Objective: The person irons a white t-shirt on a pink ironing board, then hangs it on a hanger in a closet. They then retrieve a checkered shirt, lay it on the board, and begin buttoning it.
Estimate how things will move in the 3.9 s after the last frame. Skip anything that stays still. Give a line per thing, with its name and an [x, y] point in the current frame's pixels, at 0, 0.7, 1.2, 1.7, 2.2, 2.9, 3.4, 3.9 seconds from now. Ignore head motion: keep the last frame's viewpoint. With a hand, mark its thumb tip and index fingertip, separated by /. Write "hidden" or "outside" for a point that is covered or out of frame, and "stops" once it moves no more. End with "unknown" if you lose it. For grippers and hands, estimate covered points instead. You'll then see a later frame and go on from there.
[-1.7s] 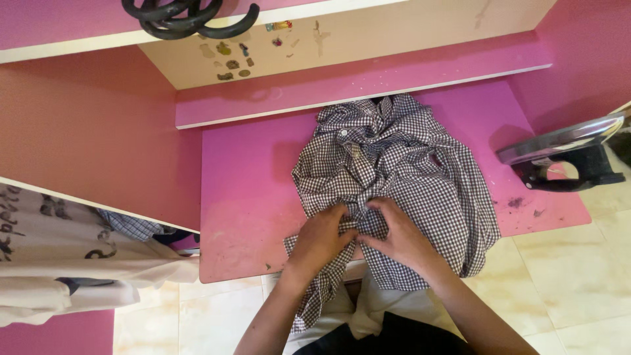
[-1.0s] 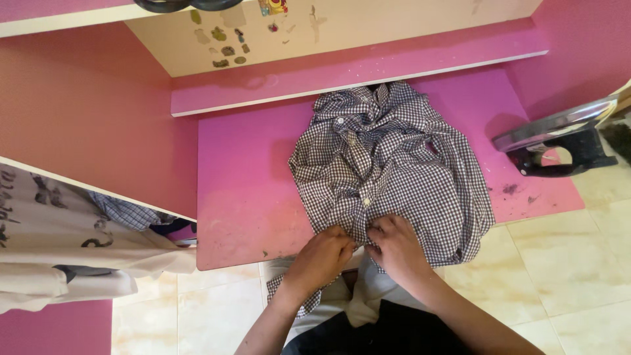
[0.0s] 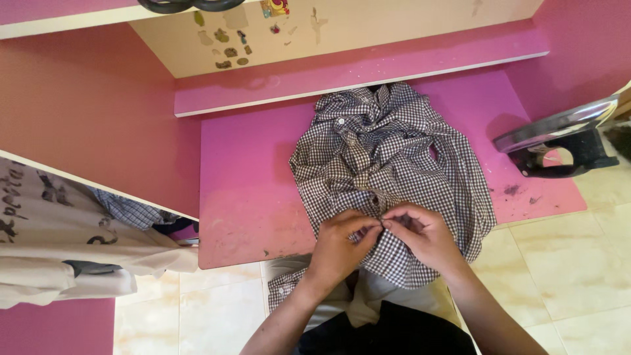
left hand: [377, 230]/[376, 221] [370, 228]/[371, 222] [373, 237]/[370, 228] [376, 218]/[377, 211] [369, 211]/[370, 204] [357, 197]/[358, 190] [364, 200]/[365, 192] [366, 201]/[359, 195]
right hand: [388, 227]/[383, 218] [384, 223]/[395, 218] [382, 223]/[389, 216] [389, 217]/[402, 216] [388, 213]/[388, 206] [364, 208]/[372, 197] [368, 211]/[375, 194] [369, 208]/[380, 201]

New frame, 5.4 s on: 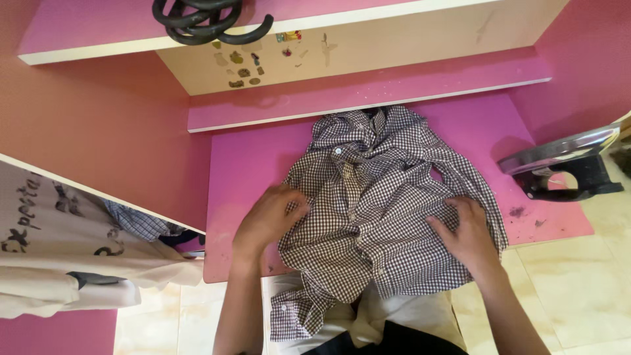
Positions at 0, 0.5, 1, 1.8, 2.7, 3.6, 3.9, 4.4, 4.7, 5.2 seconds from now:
black and white checkered shirt: [380, 209] [383, 213] [360, 228] [377, 232] [375, 231] [363, 233] [363, 234] [354, 243] [351, 236] [352, 230]
left hand: [306, 209]/[303, 204] [357, 173]/[339, 140] [280, 173]/[280, 163] [251, 173]/[250, 159] [244, 198]/[244, 179] [310, 169]/[292, 147] [309, 192]/[284, 162] [274, 188]/[267, 175] [243, 149]/[242, 143] [250, 157]/[245, 154]
right hand: [430, 220]/[450, 203] [431, 242]/[430, 227] [417, 198]/[410, 185] [472, 208]/[466, 197] [454, 120]/[467, 117] [387, 190]/[387, 167] [420, 172]/[426, 160] [422, 193]/[427, 192] [445, 178]/[459, 174] [474, 118]/[483, 121]

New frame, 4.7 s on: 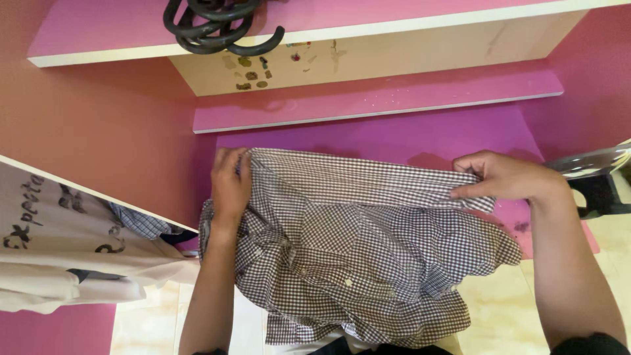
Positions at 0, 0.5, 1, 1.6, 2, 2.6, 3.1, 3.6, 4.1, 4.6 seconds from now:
black and white checkered shirt: [353, 247] [354, 240] [356, 242] [354, 240] [366, 225] [357, 226] [368, 222] stops
left hand: [248, 154]/[247, 148] [254, 161]/[249, 158] [255, 162]/[250, 158] [337, 217]/[322, 166] [364, 183]/[350, 139] [271, 229]/[283, 193] [257, 218]/[267, 205] [235, 206]/[237, 190] [231, 211]/[235, 198] [319, 163]/[318, 149]
right hand: [450, 193]/[464, 190] [481, 134]/[490, 137] [485, 127]/[490, 112] [411, 171]/[427, 151] [413, 185]/[429, 171] [438, 190]/[434, 190] [442, 173]/[446, 167] [449, 171]/[455, 164] [459, 212]/[479, 193] [431, 181]/[440, 174]

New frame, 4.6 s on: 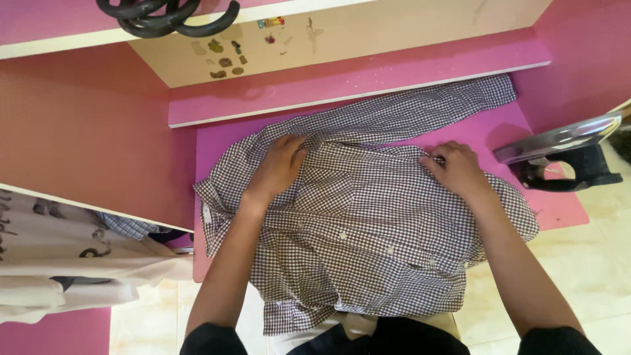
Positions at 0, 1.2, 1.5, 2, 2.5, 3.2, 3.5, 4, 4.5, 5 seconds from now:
black and white checkered shirt: [360, 207] [354, 219] [356, 225] [359, 223] [357, 221] [353, 209] [352, 201] [345, 206] stops
left hand: [305, 152]/[304, 138] [325, 198]/[327, 173] [333, 169]/[334, 158] [335, 185]/[341, 179] [332, 182]/[325, 177] [321, 164]/[302, 130] [314, 157]/[292, 124] [382, 205]/[383, 165] [379, 237]/[376, 232] [397, 257]/[395, 242]
right hand: [421, 163]/[430, 154] [392, 153]/[393, 150] [373, 171]/[372, 162] [386, 155]/[390, 153] [396, 173]/[398, 163] [434, 167]/[437, 153] [449, 146]/[452, 144] [438, 171]/[437, 159] [463, 141]/[464, 137] [450, 143]/[453, 142]

